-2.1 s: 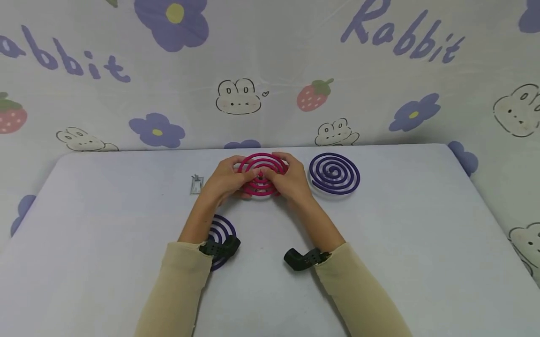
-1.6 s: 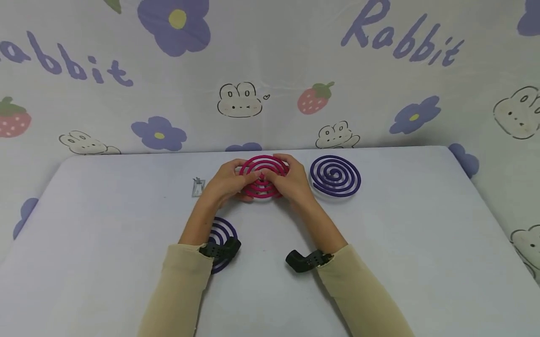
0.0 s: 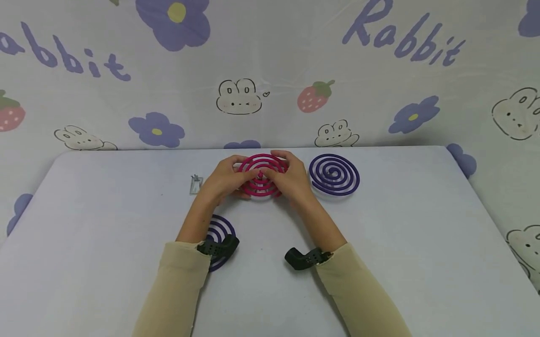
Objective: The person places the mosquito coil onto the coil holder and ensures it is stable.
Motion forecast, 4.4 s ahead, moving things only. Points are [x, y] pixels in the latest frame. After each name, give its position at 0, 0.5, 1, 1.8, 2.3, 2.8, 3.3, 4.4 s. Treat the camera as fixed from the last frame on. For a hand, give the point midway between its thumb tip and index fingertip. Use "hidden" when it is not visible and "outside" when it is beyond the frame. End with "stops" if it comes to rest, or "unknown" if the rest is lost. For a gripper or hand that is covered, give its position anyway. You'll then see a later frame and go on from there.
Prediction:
left hand: [262, 167] [262, 167] [262, 166] [261, 166] [261, 166] [258, 165] [248, 166] [210, 209]
right hand: [272, 161] [272, 163] [272, 162] [272, 163] [273, 163] [276, 157] [277, 150] [223, 193]

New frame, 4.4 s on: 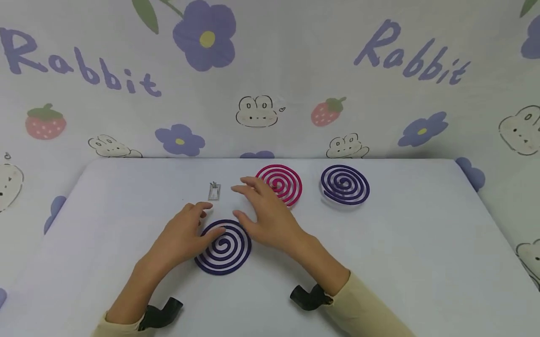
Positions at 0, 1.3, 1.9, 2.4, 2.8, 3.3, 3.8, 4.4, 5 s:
purple spiral mosquito coil: [223, 246] [221, 246] [221, 247] [221, 246] [221, 246] [215, 228] [209, 194] [208, 179] [206, 177]
left hand: [227, 214] [225, 243] unknown
right hand: [241, 198] [238, 236] [240, 236] [238, 236] [236, 238] [231, 222] [227, 192] [224, 176] [225, 164]

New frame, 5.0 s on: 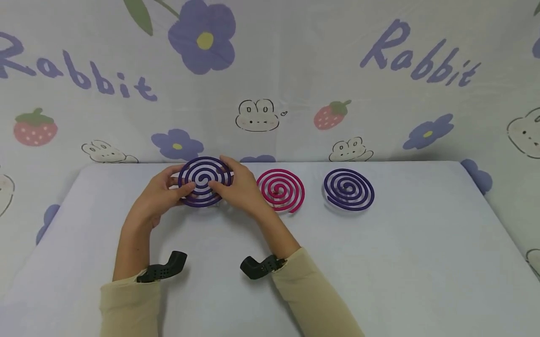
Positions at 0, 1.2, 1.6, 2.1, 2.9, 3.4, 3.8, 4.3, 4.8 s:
purple spiral mosquito coil: [205, 182] [214, 185] [214, 187] [208, 190] stops
left hand: [203, 173] [214, 176] [216, 177] [211, 178] stops

